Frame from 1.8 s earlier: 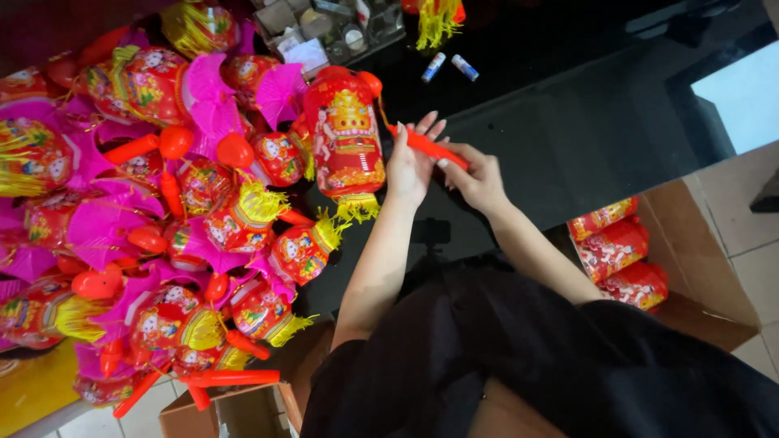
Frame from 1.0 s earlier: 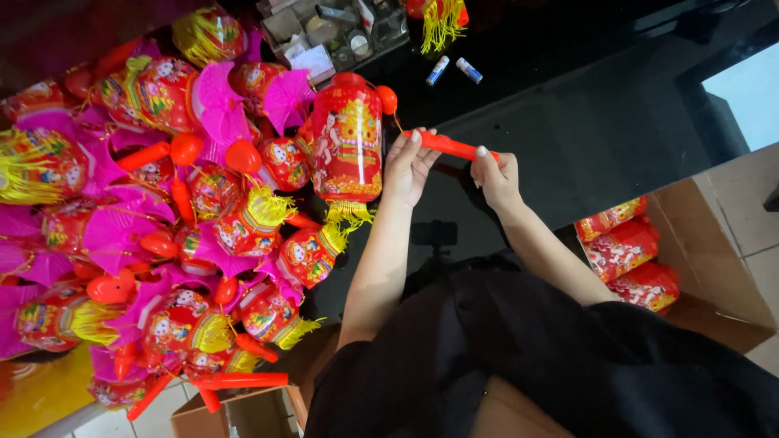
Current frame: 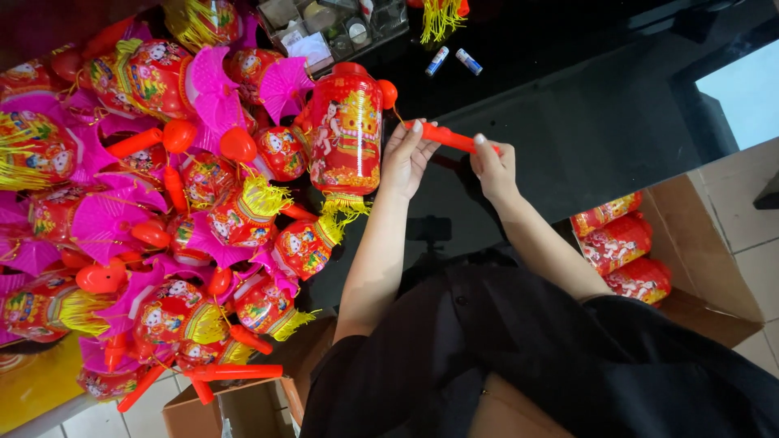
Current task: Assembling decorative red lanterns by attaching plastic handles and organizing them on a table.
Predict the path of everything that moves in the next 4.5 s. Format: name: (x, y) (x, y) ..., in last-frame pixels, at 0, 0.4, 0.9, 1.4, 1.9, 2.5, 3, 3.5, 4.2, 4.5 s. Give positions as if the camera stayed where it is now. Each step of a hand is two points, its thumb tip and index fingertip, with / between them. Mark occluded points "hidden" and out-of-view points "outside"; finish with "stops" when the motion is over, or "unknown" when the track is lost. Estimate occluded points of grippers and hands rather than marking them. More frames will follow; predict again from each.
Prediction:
red plastic lantern handle: (453, 139) (446, 146) (439, 142) (441, 138) stops
left hand: (418, 122)/(421, 120) (407, 119)/(412, 119) (401, 119)/(406, 118) (402, 118)/(409, 119) (403, 118)/(409, 118) stops
right hand: (477, 135)/(480, 175) (453, 158)/(463, 169) (466, 147)/(469, 166) (468, 145)/(462, 159) (468, 139)/(467, 165) (461, 142)/(467, 141) (475, 134)/(468, 160) (469, 144)/(467, 162) (471, 136)/(465, 144) (464, 138)/(461, 152)

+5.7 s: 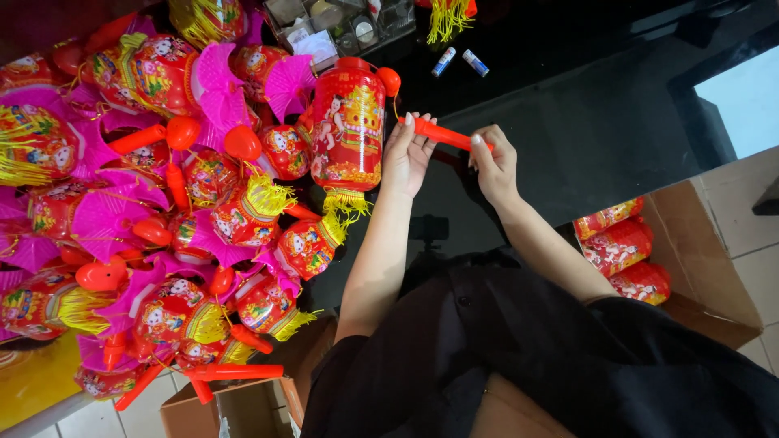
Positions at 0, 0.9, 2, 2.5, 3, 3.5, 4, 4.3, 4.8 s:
red plastic lantern handle: (444, 136) (445, 133) (414, 142) (409, 142) (414, 143) (420, 144) (437, 151) stops
blue and white battery: (443, 61) (443, 61) (442, 64) (433, 82) (429, 107) (473, 75) (453, 102) stops
left hand: (409, 116)/(415, 114) (405, 116)/(408, 115) (391, 116)/(405, 111) (400, 115)/(419, 111) (408, 117)/(425, 114) (417, 119)/(430, 119) (453, 135)/(448, 133) (449, 130)/(440, 135) (451, 132)/(440, 135)
right hand: (475, 138)/(473, 163) (465, 142)/(466, 129) (450, 77)/(444, 52) (431, 95)/(428, 84) (427, 114)/(419, 89) (461, 83)/(475, 60) (451, 112)/(452, 87) (449, 112)/(456, 99) (447, 109)/(446, 79)

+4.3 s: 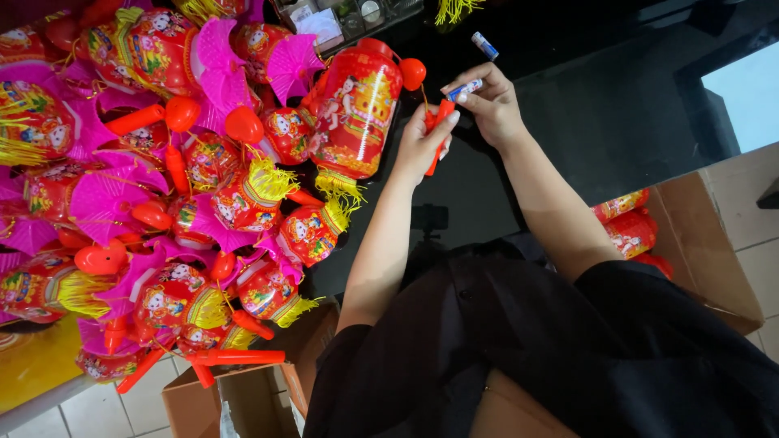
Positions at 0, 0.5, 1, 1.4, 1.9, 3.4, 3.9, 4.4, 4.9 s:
red plastic lantern handle: (439, 135) (441, 135) (437, 135) (437, 136) (437, 135) (442, 137) (447, 140) (440, 135) (441, 118)
blue and white battery: (484, 46) (484, 46) (484, 46) (476, 51) (510, 65) (478, 96) (478, 99) (449, 100) (420, 94)
left hand: (456, 116)/(446, 122) (458, 118)/(447, 121) (452, 115)/(444, 121) (453, 115)/(446, 120) (453, 113)/(446, 118) (461, 123)/(450, 126) (470, 130)/(455, 130) (455, 116)/(448, 117) (420, 107)/(434, 90)
right hand: (456, 97)/(464, 84) (454, 94)/(454, 63) (471, 72)/(469, 58) (484, 51)/(476, 33) (516, 63)/(509, 35) (471, 92)/(470, 97) (465, 98)/(470, 100) (460, 104)/(437, 95) (433, 137)/(445, 107)

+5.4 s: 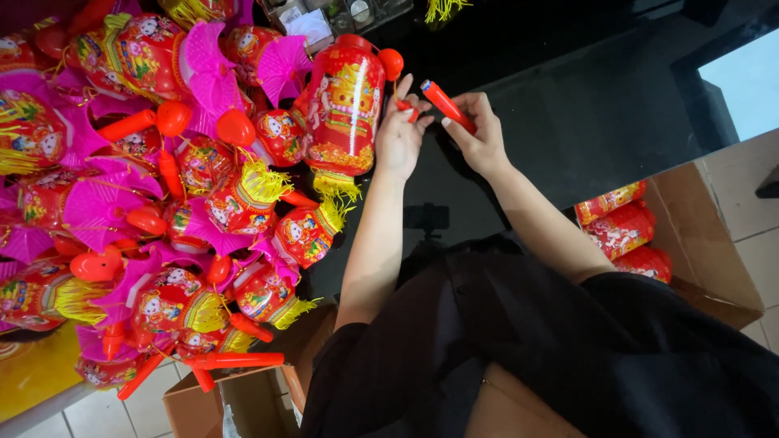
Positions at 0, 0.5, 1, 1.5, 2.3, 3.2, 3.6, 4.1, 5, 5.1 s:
red plastic lantern handle: (448, 107) (438, 120) (435, 116) (434, 116) (434, 115) (436, 115) (434, 114) (430, 114) stops
blue and white battery: (427, 86) (414, 104) hidden hidden hidden hidden hidden hidden hidden hidden
left hand: (411, 110)/(409, 77) (398, 97)/(404, 88) (412, 101)/(405, 90) (414, 98)/(407, 84) (412, 97)/(407, 84) (416, 99)/(408, 84) (421, 101)/(413, 81) (413, 100)/(409, 85) stops
right hand: (447, 118)/(455, 107) (433, 128)/(441, 119) (434, 128)/(442, 119) (435, 130)/(439, 115) (435, 128)/(440, 115) stops

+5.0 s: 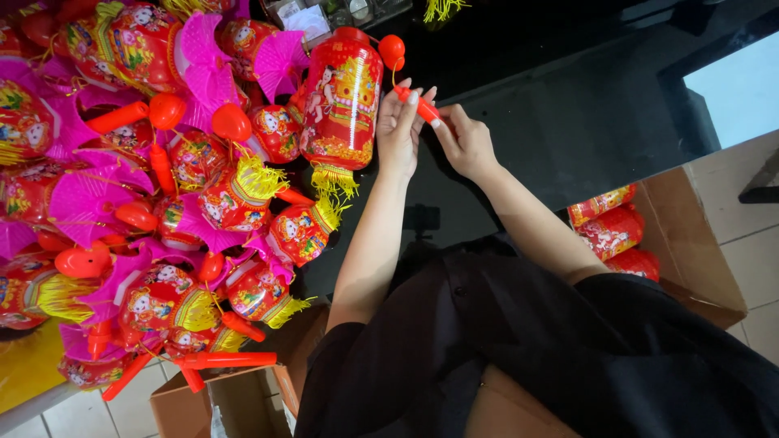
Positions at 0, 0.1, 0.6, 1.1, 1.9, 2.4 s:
left hand: (413, 99)/(410, 82) (415, 100)/(412, 82) (419, 105)/(412, 77) (417, 102)/(408, 79) (426, 105)/(416, 87) (433, 103)/(423, 91)

